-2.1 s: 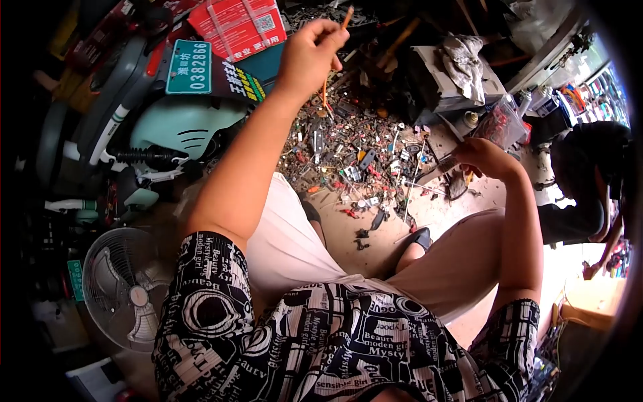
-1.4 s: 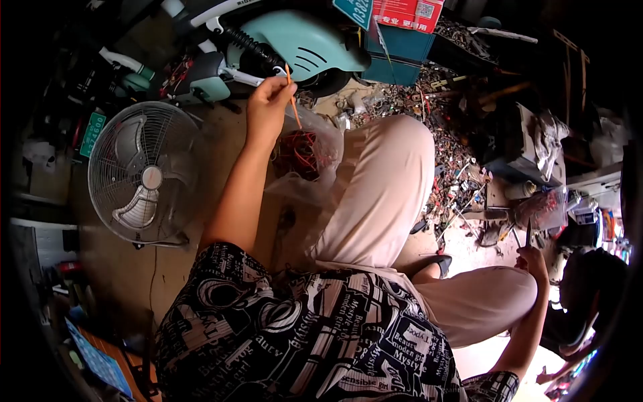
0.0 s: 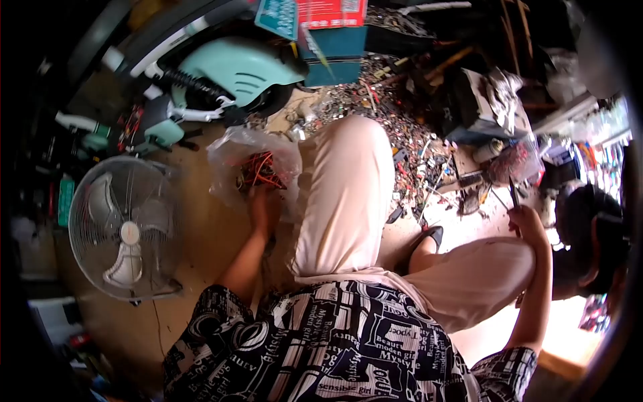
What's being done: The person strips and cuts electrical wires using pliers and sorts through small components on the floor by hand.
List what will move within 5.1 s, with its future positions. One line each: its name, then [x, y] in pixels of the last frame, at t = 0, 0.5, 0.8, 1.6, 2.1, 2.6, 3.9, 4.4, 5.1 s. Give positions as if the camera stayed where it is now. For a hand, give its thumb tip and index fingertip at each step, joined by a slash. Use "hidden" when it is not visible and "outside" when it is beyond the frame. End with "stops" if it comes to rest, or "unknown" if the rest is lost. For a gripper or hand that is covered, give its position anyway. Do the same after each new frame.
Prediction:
pliers with red handles: [514, 199] [511, 192] [501, 185] [470, 170] [467, 166] [467, 182] [468, 186] stops
left hand: [279, 194]/[274, 192] [308, 141]/[308, 137] [344, 102]/[345, 101] [347, 105]/[348, 100] [342, 117]/[341, 116] [353, 112]/[350, 106] [335, 116]/[336, 114] [340, 120]/[337, 119] [336, 118]/[333, 115]
right hand: [512, 213]/[510, 217] [513, 212]/[513, 211] [508, 207]/[509, 203] [475, 177]/[475, 168] [472, 174]/[473, 164] [479, 189]/[479, 179] [480, 193]/[479, 183] stops

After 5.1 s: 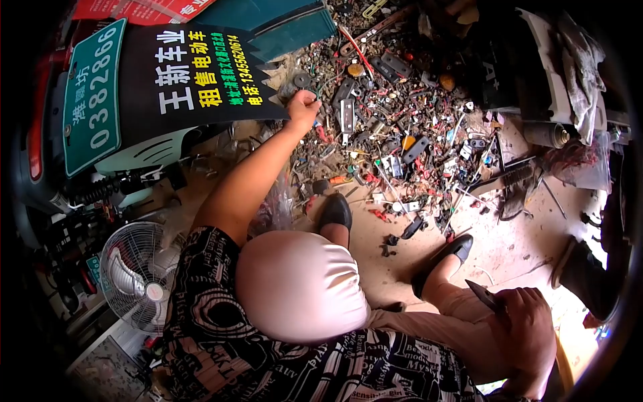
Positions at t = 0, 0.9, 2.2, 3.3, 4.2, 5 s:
pliers with red handles: [486, 296] [489, 297] [486, 294] [568, 95] [566, 112] [566, 112]
small red wire scraps: [321, 133] [322, 135] [316, 128] [317, 144] [355, 208] [346, 231]
left hand: [319, 100]/[315, 96] [315, 140]/[316, 136] [322, 134]/[316, 123] [320, 131]/[319, 136] [349, 207]/[351, 210] [347, 216]/[353, 224]
right hand: [494, 320]/[502, 302] [494, 321]/[502, 304] [491, 319]/[498, 302] [554, 96]/[560, 89] [383, 216]/[386, 198] [330, 258]/[331, 252]

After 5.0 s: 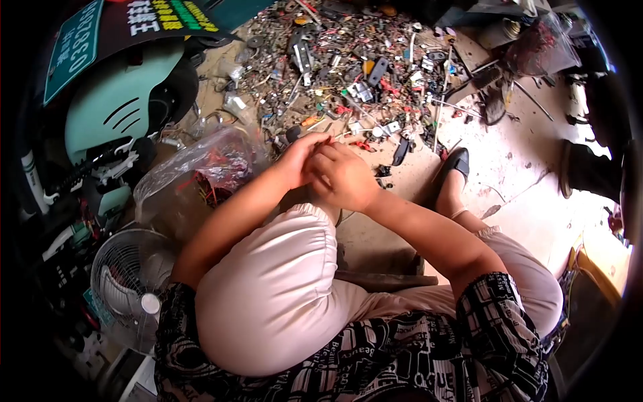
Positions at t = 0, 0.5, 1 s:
left hand: [326, 134]/[334, 142] [261, 111]/[263, 108] [264, 114]/[254, 116]
right hand: [317, 177]/[317, 167] [359, 174]/[360, 171] [353, 171]/[355, 170]

